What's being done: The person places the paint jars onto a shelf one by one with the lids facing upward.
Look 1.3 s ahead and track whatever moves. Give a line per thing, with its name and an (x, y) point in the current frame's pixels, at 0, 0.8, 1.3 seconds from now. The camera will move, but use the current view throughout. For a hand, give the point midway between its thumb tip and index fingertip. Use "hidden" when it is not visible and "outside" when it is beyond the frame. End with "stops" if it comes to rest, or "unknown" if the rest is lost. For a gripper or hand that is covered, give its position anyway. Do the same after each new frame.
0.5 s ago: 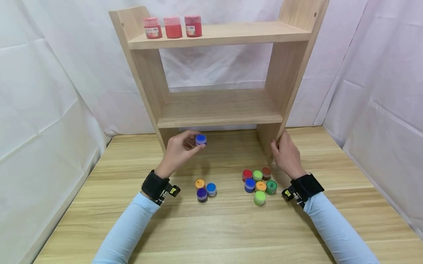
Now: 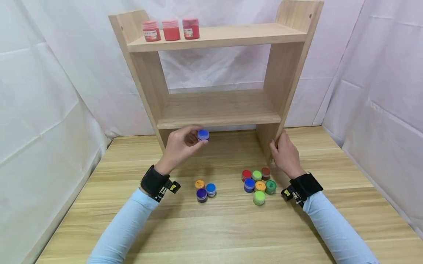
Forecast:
royal blue paint jar: (204, 136) (203, 110) hidden
left hand: (204, 136) (204, 110) unknown

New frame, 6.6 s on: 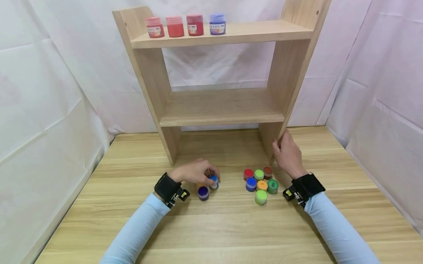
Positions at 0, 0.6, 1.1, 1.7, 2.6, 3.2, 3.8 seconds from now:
light blue paint jar: (213, 182) (208, 171) (208, 166) (213, 152) (217, 135) (225, 123) hidden
left hand: (217, 184) (211, 173) (210, 167) (215, 154) (219, 135) (228, 124) unknown

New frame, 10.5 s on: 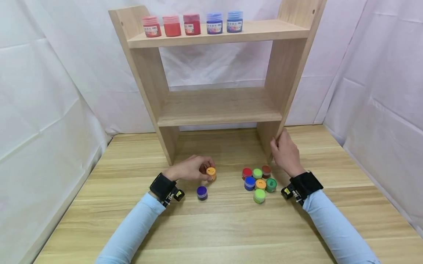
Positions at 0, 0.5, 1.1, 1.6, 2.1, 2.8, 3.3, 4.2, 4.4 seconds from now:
orange paint jar: (211, 174) (213, 166) (216, 158) (223, 152) (233, 143) (248, 134) (254, 124) (275, 75) hidden
left hand: (212, 176) (214, 168) (218, 160) (225, 153) (234, 145) (251, 135) (257, 124) (277, 74) unknown

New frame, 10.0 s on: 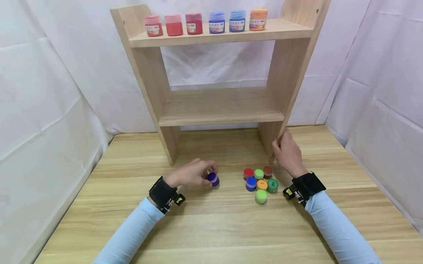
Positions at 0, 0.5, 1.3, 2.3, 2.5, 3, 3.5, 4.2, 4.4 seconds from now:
dark purple paint jar: (213, 179) (216, 173) (218, 167) (219, 156) (219, 153) (222, 144) (229, 132) (238, 110) (239, 104)
left hand: (214, 181) (218, 175) (219, 168) (221, 157) (221, 154) (224, 144) (231, 132) (241, 108) (242, 102)

